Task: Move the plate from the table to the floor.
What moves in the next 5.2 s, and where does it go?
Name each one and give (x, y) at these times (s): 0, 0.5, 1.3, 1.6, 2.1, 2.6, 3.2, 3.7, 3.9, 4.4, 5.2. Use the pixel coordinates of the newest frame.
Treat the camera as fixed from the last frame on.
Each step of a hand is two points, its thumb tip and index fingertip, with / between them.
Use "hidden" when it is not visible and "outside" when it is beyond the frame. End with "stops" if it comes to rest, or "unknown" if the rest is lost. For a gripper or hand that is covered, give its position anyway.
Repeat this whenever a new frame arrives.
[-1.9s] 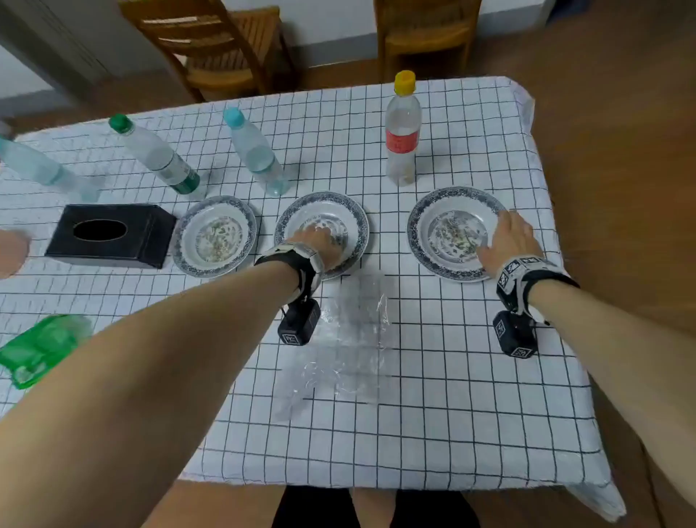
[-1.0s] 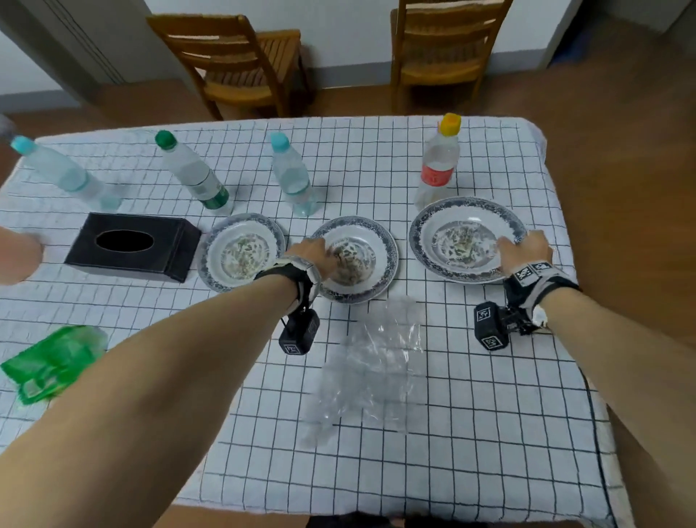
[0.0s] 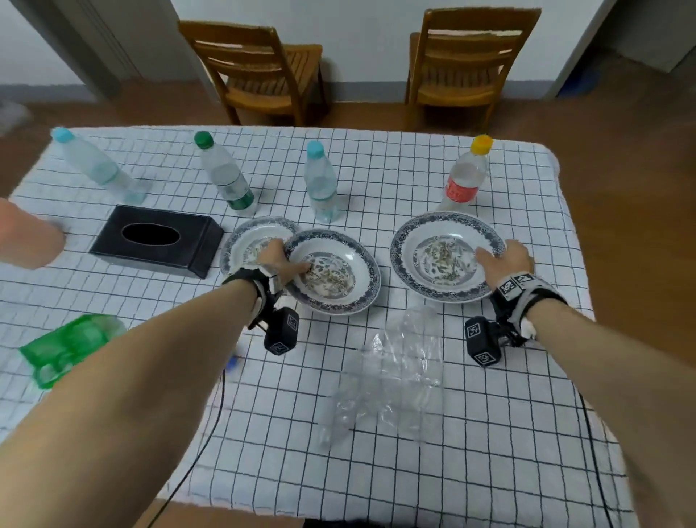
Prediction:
blue-rimmed plate: (331, 272) (173, 362) outside outside outside outside outside outside outside outside (5, 270)
blue-rimmed plate: (448, 257) (332, 283) outside outside outside outside outside outside outside (31, 267) (58, 276)
left hand: (314, 266)/(289, 258) (139, 370)/(111, 388) outside outside outside outside outside outside outside outside outside
right hand: (479, 251)/(485, 258) (361, 263)/(376, 260) outside outside outside outside outside outside outside (23, 265)/(32, 266) (52, 274)/(60, 279)

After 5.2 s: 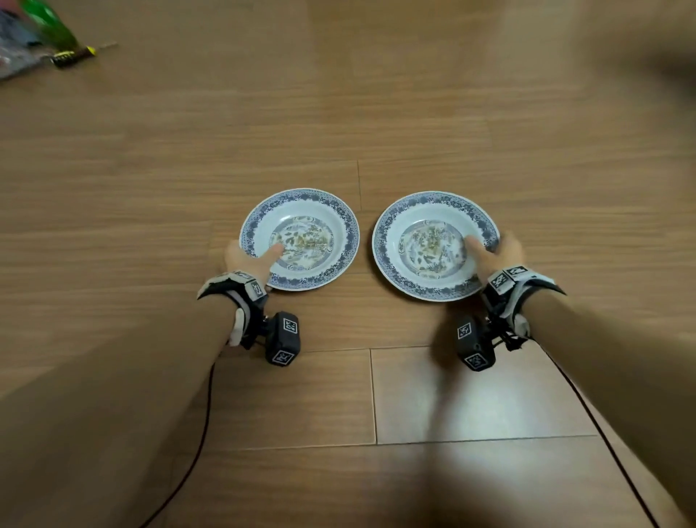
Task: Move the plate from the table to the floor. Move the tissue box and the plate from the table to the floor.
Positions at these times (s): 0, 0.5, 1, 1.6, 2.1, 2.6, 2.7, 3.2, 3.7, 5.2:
blue-rimmed plate: (435, 246) (437, 246) (478, 229) stops
left hand: (283, 242)/(258, 251) (267, 220)/(235, 212) (373, 8)/(329, 11) unknown
right hand: (468, 235)/(487, 247) (485, 235)/(510, 229) (556, 69)/(588, 68) unknown

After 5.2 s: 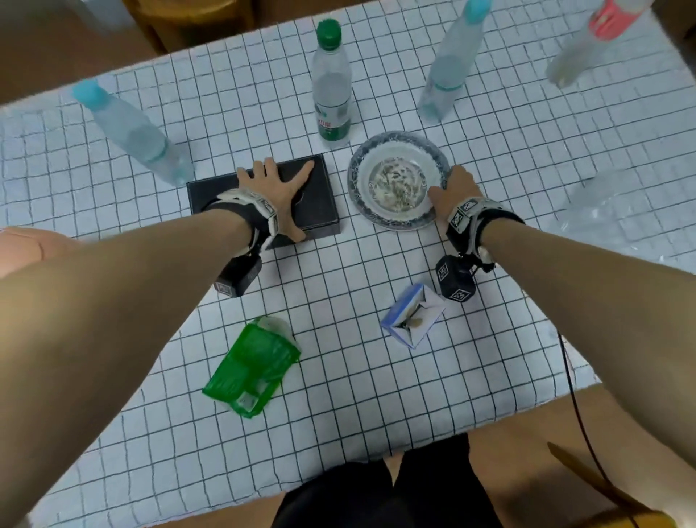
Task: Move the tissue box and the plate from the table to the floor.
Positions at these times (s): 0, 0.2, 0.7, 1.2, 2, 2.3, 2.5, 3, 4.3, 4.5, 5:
blue-rimmed plate: (398, 181) (398, 181) (396, 175) (343, 203) (37, 460) outside outside outside outside outside (12, 384)
black tissue box: (264, 202) (261, 203) (264, 238) (190, 332) outside outside outside outside outside outside outside
left hand: (308, 242)/(310, 159) (304, 244)/(310, 158) (319, 272)/(306, 183) (266, 354)/(219, 256) outside outside outside outside outside outside outside
right hand: (430, 189)/(448, 182) (426, 186)/(449, 170) (427, 157)/(438, 146) (373, 169)/(379, 158) (35, 434)/(50, 422) outside outside outside outside outside (26, 375)/(39, 376)

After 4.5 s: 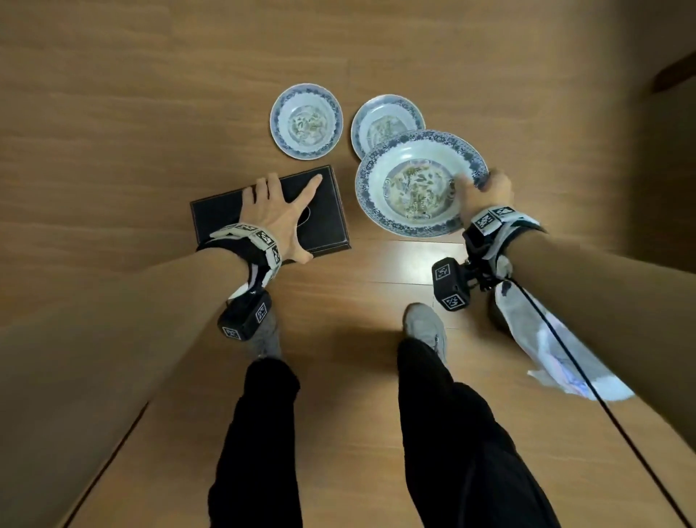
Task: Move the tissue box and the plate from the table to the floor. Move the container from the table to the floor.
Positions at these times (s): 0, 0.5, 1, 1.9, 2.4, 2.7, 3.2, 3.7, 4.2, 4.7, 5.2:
blue-rimmed plate: (421, 184) (383, 210) (379, 218) stops
black tissue box: (271, 217) (289, 207) (297, 204) stops
left hand: (313, 261)/(316, 171) (309, 236)/(324, 183) (314, 232)/(327, 185) unknown
right hand: (462, 173)/(475, 183) (406, 205)/(415, 213) (400, 223)/(425, 219) outside unknown

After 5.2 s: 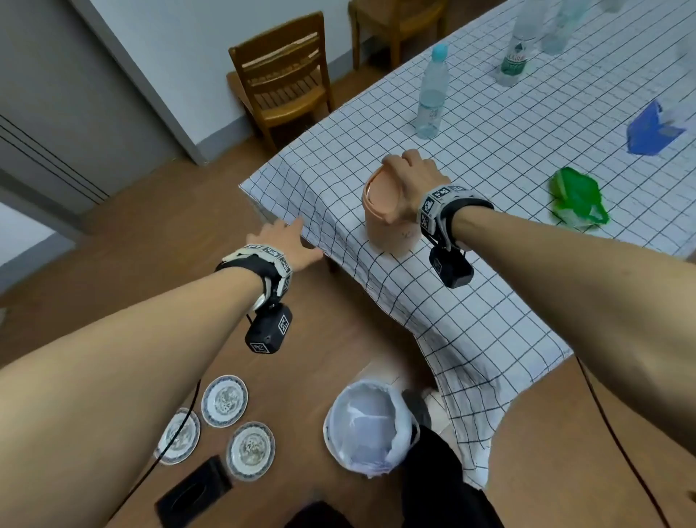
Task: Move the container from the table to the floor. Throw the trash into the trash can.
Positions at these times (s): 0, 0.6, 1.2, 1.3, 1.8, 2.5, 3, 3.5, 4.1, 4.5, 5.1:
peach lidded container: (390, 207) (320, 380) outside outside outside stops
green plastic wrapper: (577, 199) (577, 199) (577, 199) (577, 199) (577, 199) (577, 199) (577, 199) (577, 199) (577, 199) (577, 199) (586, 186)
left hand: (322, 249)/(302, 216) (198, 444)/(191, 396) outside outside outside outside outside outside/(367, 521) (611, 365)/(577, 307) (663, 253)/(631, 210) (600, 208)/(587, 177)
right hand: (384, 223)/(388, 166) (270, 456)/(283, 371) outside outside outside/(211, 518) outside/(219, 522) outside/(281, 525) outside outside outside (690, 147)/(686, 130)

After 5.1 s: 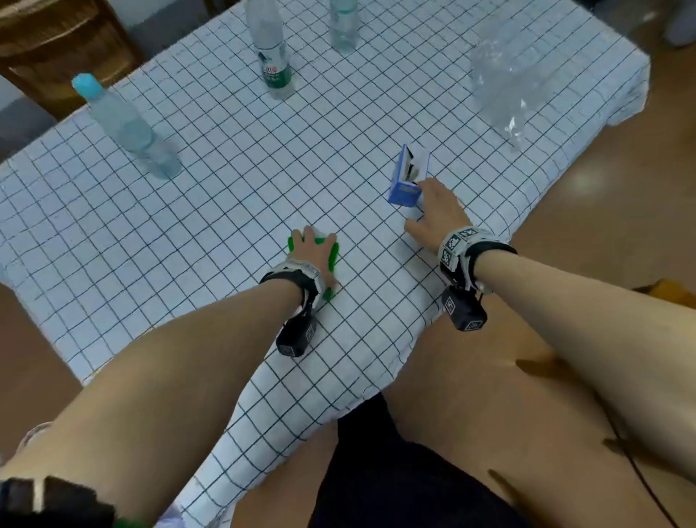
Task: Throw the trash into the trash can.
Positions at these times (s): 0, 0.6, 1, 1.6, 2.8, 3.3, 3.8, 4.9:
green plastic wrapper: (324, 255) (384, 149) (414, 159) (437, 64) outside (376, 92) (283, 385) outside
small blue carton: (408, 176) (408, 176) (416, 170) (439, 85) outside (384, 107) (302, 377) outside
clear plastic bag: (509, 87) (509, 87) (485, 102) (482, 62) outside (412, 55) (306, 261) outside
yellow-capped bottle with red label: hidden outside outside outside outside (396, 49) (278, 272) outside
left hand: (332, 284)/(331, 240) (398, 136)/(370, 151) (428, 164)/(397, 153) (444, 79)/(424, 65) outside (397, 100)/(364, 93) (314, 380)/(280, 406) outside
right hand: (410, 222)/(418, 193) (461, 115)/(484, 69) (495, 112)/(505, 60) (514, 13)/(510, 28) outside outside (297, 243)/(276, 243) outside

